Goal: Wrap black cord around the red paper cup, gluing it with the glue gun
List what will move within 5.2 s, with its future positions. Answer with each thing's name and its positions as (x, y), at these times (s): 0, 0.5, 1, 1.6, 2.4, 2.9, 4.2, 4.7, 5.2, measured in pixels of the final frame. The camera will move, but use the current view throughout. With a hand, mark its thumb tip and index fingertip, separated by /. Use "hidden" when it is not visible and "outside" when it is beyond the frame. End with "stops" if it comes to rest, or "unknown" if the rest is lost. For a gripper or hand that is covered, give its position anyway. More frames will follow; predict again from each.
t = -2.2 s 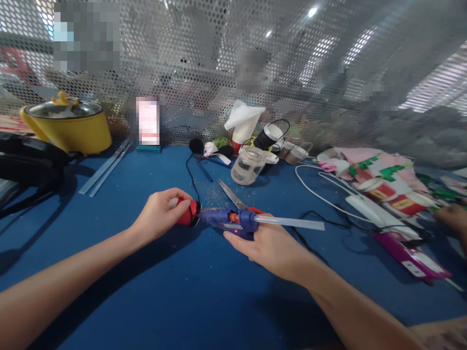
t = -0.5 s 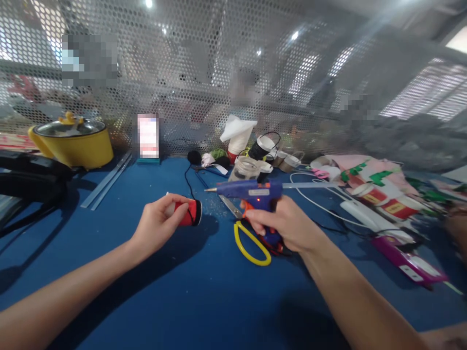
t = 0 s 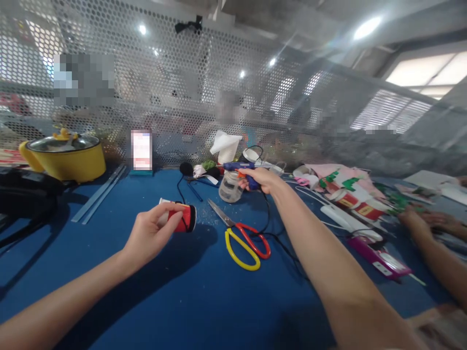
red paper cup: (180, 217) (183, 219) (188, 227) (185, 233) (188, 231) (185, 226) (186, 228) (186, 233) (187, 239)
black cord: (181, 196) (181, 197) (192, 198) (201, 211) (201, 210) (195, 206) (197, 210) (193, 207) (190, 228)
left hand: (180, 214)/(184, 212) (184, 226)/(189, 224) (189, 236)/(196, 234) (193, 218)/(189, 218) (191, 224)/(191, 219) (183, 228)/(187, 217) (192, 218)/(193, 208) (191, 220)/(194, 215) (193, 226)/(199, 222)

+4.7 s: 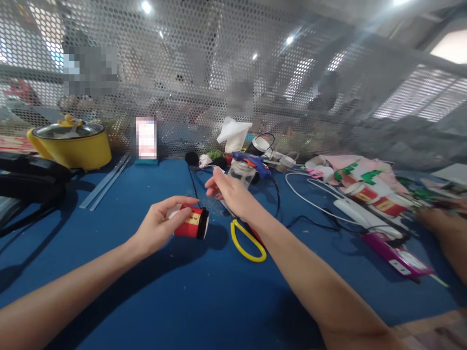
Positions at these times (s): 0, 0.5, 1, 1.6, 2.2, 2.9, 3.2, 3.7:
blue hot glue gun: (252, 162) (252, 162) (252, 162) (261, 149) (235, 210) (226, 228) (226, 232) (229, 226)
black cord: (197, 195) (194, 217) (187, 194) stops
left hand: (194, 208)/(198, 204) (196, 215)/(203, 211) (192, 210)/(192, 215) (189, 210)/(188, 216) (187, 208)/(186, 214) (185, 207)/(186, 213) stops
right hand: (211, 169)/(202, 190) (197, 172)/(173, 195) (258, 144)/(261, 152) (256, 155)/(258, 160) (224, 226)/(226, 231) (220, 237)/(222, 239) (220, 239)/(222, 241) (222, 235)/(223, 238)

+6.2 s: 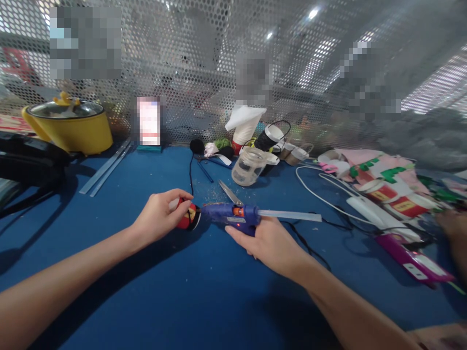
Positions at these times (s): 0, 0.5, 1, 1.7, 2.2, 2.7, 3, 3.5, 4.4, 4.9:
red paper cup: (185, 215) (185, 215) (189, 213) (189, 214) (185, 209) (182, 203) (181, 202) (182, 202) (192, 211) (188, 215)
blue hot glue gun: (236, 215) (237, 219) (242, 210) (242, 209) (242, 214) (253, 193) (276, 144) (267, 153) stops
black cord: (192, 189) (191, 189) (193, 187) (190, 188) (190, 184) (189, 180) (189, 177) (188, 177) (204, 191) (207, 192)
left hand: (191, 201)/(192, 201) (191, 202)/(193, 201) (192, 208)/(195, 203) (193, 214)/(201, 209) (189, 202)/(192, 198) (186, 193)/(187, 191) (184, 191)/(184, 190) (184, 192)/(185, 190) (194, 202)/(197, 198) (197, 196)/(195, 197)
right hand: (229, 227)/(227, 228) (229, 230)/(229, 233) (232, 223)/(249, 239) (231, 222)/(241, 233) (231, 230)/(239, 237) (245, 207)/(249, 209) (268, 150)/(268, 158) (277, 142)/(271, 161) (200, 177)/(201, 181) (208, 169)/(211, 176)

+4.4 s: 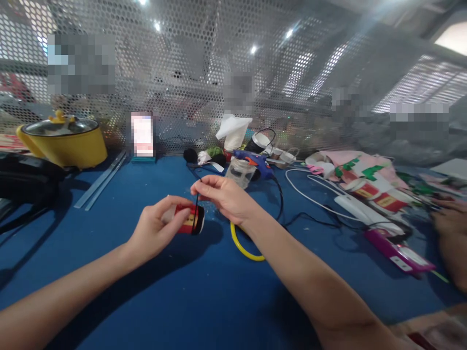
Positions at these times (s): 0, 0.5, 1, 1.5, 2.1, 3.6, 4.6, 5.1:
blue hot glue gun: (254, 161) (254, 161) (254, 161) (254, 161) (254, 161) (254, 161) (258, 152) (238, 203)
black cord: (197, 199) (201, 200) (202, 201) (200, 202) (194, 197) (194, 195) (186, 195) (184, 195)
right hand: (193, 186)/(194, 190) (201, 178)/(204, 185) (198, 183)/(202, 190) (194, 189)/(197, 198) (189, 196)/(196, 206) (209, 197)/(193, 199) (254, 157)/(257, 163) (230, 219)/(231, 225)

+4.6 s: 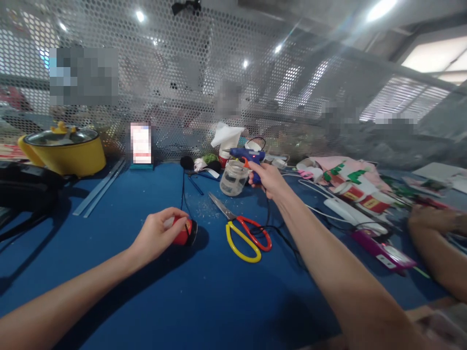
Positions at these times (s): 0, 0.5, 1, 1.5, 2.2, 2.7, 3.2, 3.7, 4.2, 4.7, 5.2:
blue hot glue gun: (250, 159) (231, 207) (224, 226) (223, 232) (225, 230) (226, 223) (222, 217) (224, 220) (223, 219) (224, 228) (225, 225)
right hand: (247, 164)/(250, 170) (225, 222)/(226, 228) (218, 238)/(219, 242) (219, 241)/(218, 244) (220, 240)/(220, 244) (221, 237)/(227, 246) (218, 230)/(233, 244) (220, 234)/(231, 244) (218, 232)/(223, 242) (220, 240)/(221, 243) (220, 239)/(224, 246)

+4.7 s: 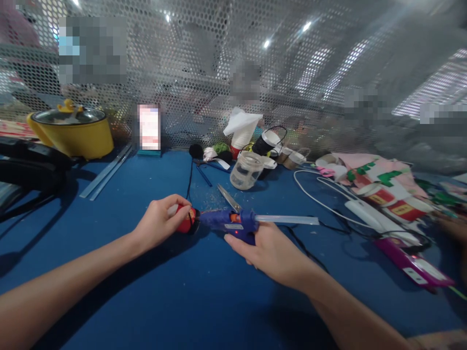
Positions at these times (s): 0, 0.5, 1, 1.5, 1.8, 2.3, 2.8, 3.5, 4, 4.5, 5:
blue hot glue gun: (233, 223) (235, 220) (232, 208) (232, 209) (230, 208) (234, 219) (235, 220) (234, 200) (264, 153) stops
black cord: (188, 191) (188, 190) (188, 191) (188, 191) (188, 191) (188, 191) (188, 191) (187, 189) (186, 186) (185, 186) (195, 197)
right hand: (227, 234)/(228, 238) (228, 234)/(231, 241) (225, 222)/(234, 235) (224, 224)/(234, 236) (224, 224)/(233, 236) (228, 232)/(230, 240) (228, 233)/(231, 239) (227, 215)/(232, 222) (256, 151)/(259, 158) unknown

